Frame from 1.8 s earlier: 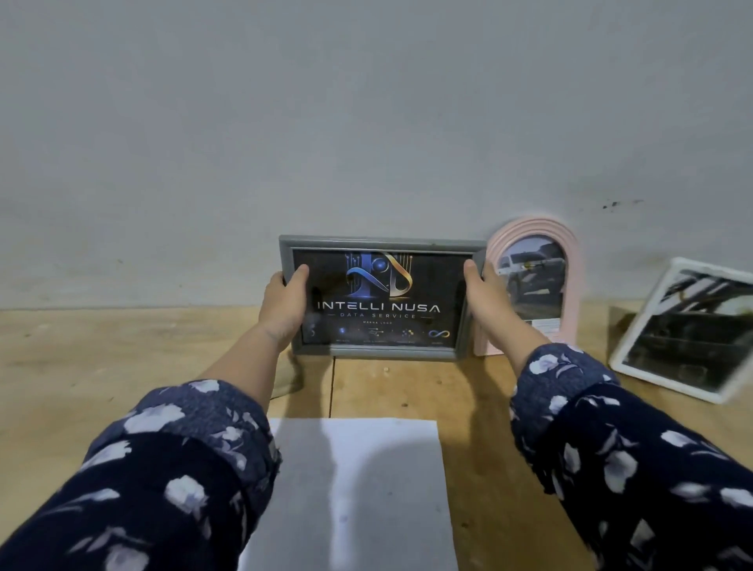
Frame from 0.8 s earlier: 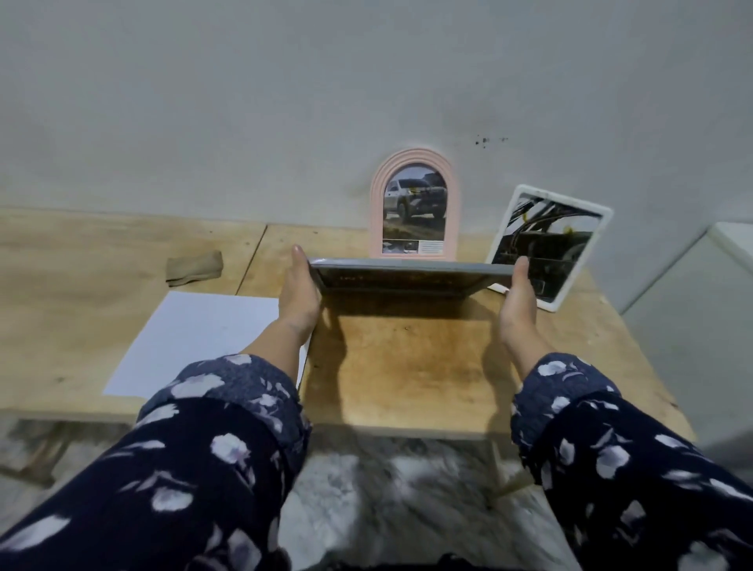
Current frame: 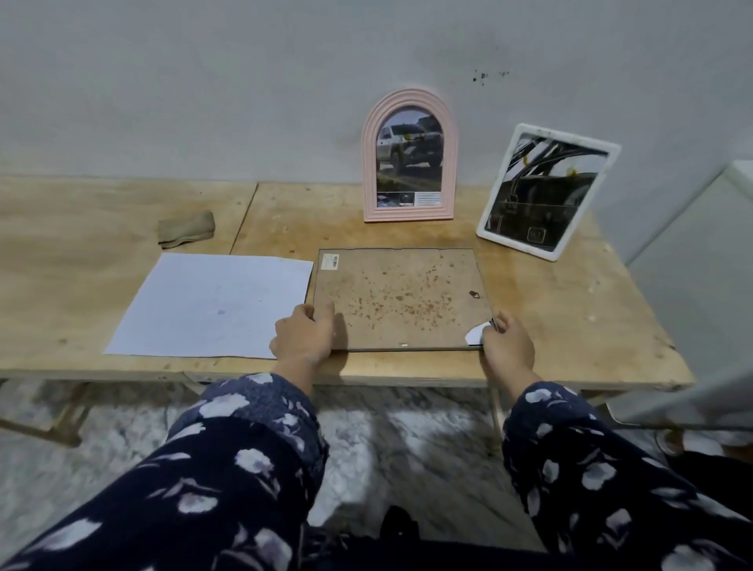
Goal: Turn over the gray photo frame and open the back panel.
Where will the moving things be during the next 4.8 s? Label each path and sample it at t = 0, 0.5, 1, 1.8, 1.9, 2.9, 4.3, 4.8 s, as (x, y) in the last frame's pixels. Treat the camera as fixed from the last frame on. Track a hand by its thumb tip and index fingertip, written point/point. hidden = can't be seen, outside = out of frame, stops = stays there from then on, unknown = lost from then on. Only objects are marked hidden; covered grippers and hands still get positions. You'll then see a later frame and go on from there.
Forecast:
left hand: (324, 300)/(310, 308) (432, 325)/(419, 295) (473, 325)/(458, 287) (483, 317)/(466, 297) (483, 317)/(468, 296) (469, 346)/(451, 290) (456, 330)/(456, 286) (324, 272)/(310, 276)
right hand: (489, 327)/(496, 312) (497, 343)/(485, 325) (510, 377)/(489, 342) (506, 349)/(489, 341) (501, 342)/(487, 341) (495, 309)/(484, 283) (491, 292)/(488, 286) (493, 293)/(490, 281)

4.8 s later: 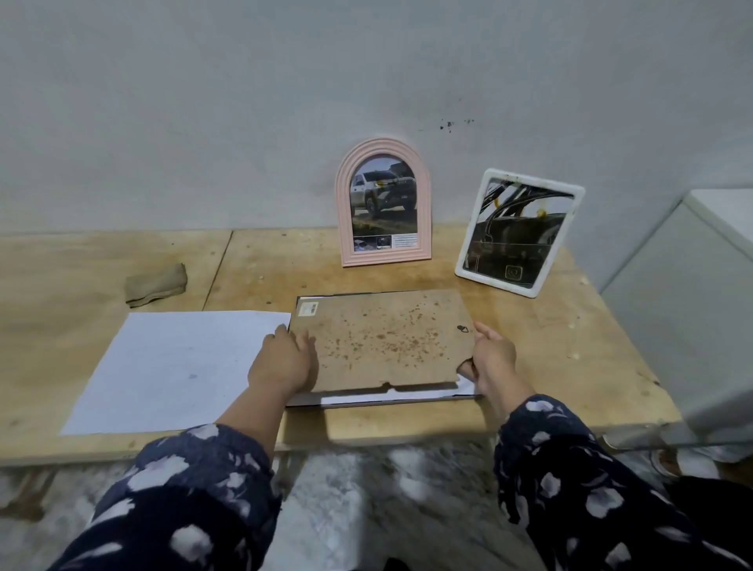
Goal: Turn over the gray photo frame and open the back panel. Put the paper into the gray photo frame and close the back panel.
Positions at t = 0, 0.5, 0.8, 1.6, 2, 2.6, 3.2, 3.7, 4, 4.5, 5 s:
brown speckled back panel: (382, 339) (475, 346) (548, 358) (548, 364) (566, 355) stops
paper with dark logo print and white back: (382, 396) (382, 396) (382, 396) (382, 396) (382, 396) (378, 315) (384, 302) (240, 347) (107, 377) outside (16, 361)
left hand: (301, 328)/(288, 331) (415, 330)/(395, 326) (506, 342)/(481, 337) (518, 362)/(498, 349) (383, 352)/(364, 330) (340, 335)/(316, 309) (316, 302)/(280, 293) (138, 363)/(128, 364) outside outside outside
right hand: (475, 338)/(471, 325) (601, 363)/(585, 341) (689, 374)/(669, 354) (646, 373)/(637, 342) (498, 334)/(489, 308) (431, 323)/(438, 291) (449, 294)/(445, 278) (323, 292)/(315, 277) (197, 302)/(182, 292) (78, 288)/(71, 277) (88, 314)/(85, 306)

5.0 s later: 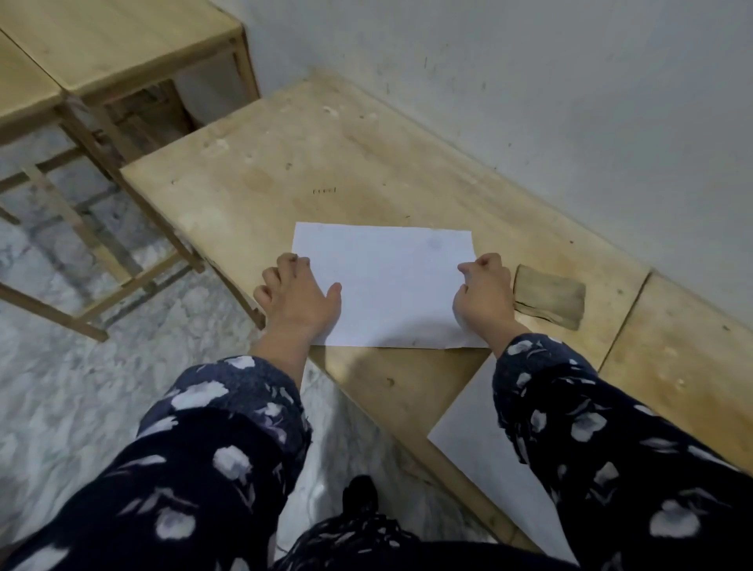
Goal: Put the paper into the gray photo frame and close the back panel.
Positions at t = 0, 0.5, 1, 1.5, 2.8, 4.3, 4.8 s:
paper with dark logo print and white back: (388, 285) (371, 288) (392, 271) stops
white paper with blue logo print: (500, 453) (500, 453) (548, 452) (578, 428) (749, 560) (595, 435) (595, 435)
left hand: (335, 280)/(305, 262) (453, 308)/(443, 281) (529, 359)/(506, 323) (537, 333)/(517, 306) outside outside outside
right hand: (471, 286)/(463, 266) (584, 344)/(569, 321) (694, 477)/(697, 452) outside outside outside outside

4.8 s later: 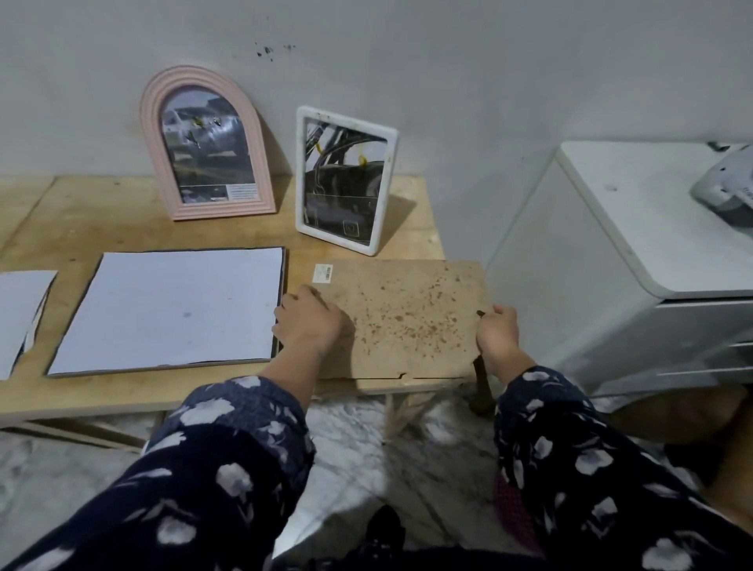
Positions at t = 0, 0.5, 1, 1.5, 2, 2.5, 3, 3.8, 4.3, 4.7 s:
brown speckled back panel: (398, 318) (318, 291) (245, 298) (248, 303) (247, 306) (239, 307) (235, 309) (237, 319) (238, 324) (240, 329)
left hand: (331, 301)/(314, 294) (193, 279)/(197, 270) (89, 292)/(104, 282) (117, 313)/(99, 297) (128, 324)/(95, 304) (129, 329)/(94, 304) (134, 351)/(85, 297) (187, 322)/(189, 251) (187, 321)/(193, 258) (190, 322)/(197, 260)
right hand: (491, 317)/(483, 311) (380, 284)/(385, 276) (271, 293)/(283, 285) (262, 293)/(284, 280) (265, 296)/(287, 281) (223, 350)/(286, 286) (230, 346)/(280, 289) (242, 304)/(268, 266) (218, 309)/(240, 253) (215, 306)/(239, 258)

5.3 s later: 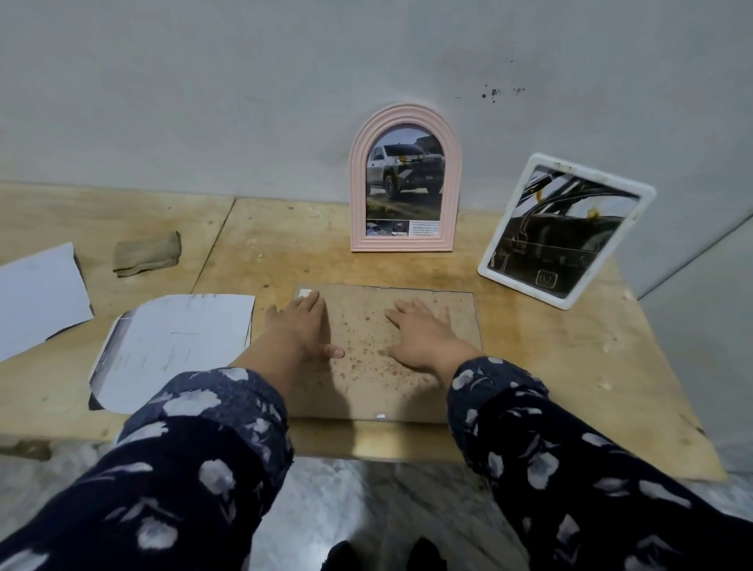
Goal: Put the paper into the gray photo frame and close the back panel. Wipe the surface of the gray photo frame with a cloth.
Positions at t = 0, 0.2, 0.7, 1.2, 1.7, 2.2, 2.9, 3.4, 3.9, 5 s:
gray photo frame: (384, 352) (384, 352) (384, 352) (384, 352) (384, 352) (378, 351) (381, 337) (371, 295) (374, 343) (366, 340)
brown speckled back panel: (384, 352) (385, 351) (387, 351) (386, 350) (385, 350) (379, 351) (379, 324) hidden hidden hidden
white paper with blue logo print: hidden hidden hidden hidden hidden hidden hidden (371, 298) (374, 343) (365, 337)
left hand: (345, 351)/(320, 288) (341, 355)/(320, 291) (343, 353)/(321, 301) (339, 351)/(323, 295) (338, 353)/(323, 294) (311, 347)/(286, 319) (226, 300)/(273, 317) (234, 254)/(273, 269) (275, 301)/(277, 309) (142, 324)/(140, 327)
right hand: (390, 346)/(384, 304) (366, 329)/(356, 293) (349, 332)/(353, 296) (353, 334)/(344, 284) (353, 327)/(340, 292) (450, 367)/(466, 340) (506, 362)/(498, 336) (511, 294)/(493, 283) (476, 323)/(462, 345) (252, 285)/(243, 281)

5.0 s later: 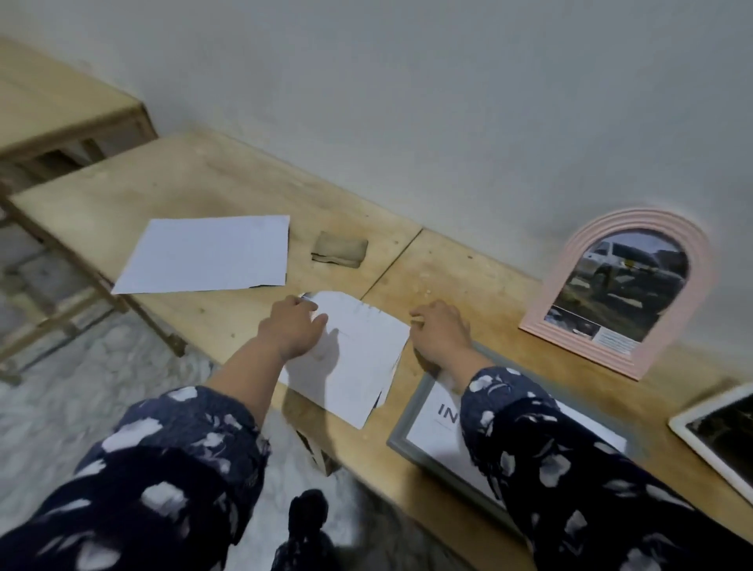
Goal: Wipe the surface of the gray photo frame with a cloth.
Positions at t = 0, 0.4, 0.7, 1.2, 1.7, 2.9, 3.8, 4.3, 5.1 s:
white paper with blue logo print: (500, 438) (500, 438) (500, 438) (500, 438) (500, 438) (507, 436) (511, 437) (517, 441) (510, 438)
folded tan cloth: (339, 250) (339, 250) (330, 248) (384, 256) (484, 340) (469, 356) (490, 375) (476, 406) (498, 374)
left hand: (320, 312)/(313, 310) (307, 269)/(304, 267) (306, 266)/(306, 260) (333, 272)/(326, 249) (418, 426)/(412, 360) (424, 462)/(421, 366) (429, 464)/(429, 380) stops
right hand: (418, 321)/(409, 311) (346, 260)/(340, 248) (327, 259)/(331, 241) (380, 236)/(377, 242) (478, 334)/(470, 332) (483, 349)/(462, 334) (504, 386)/(479, 360) (470, 428)/(453, 377) (516, 398)/(501, 371)

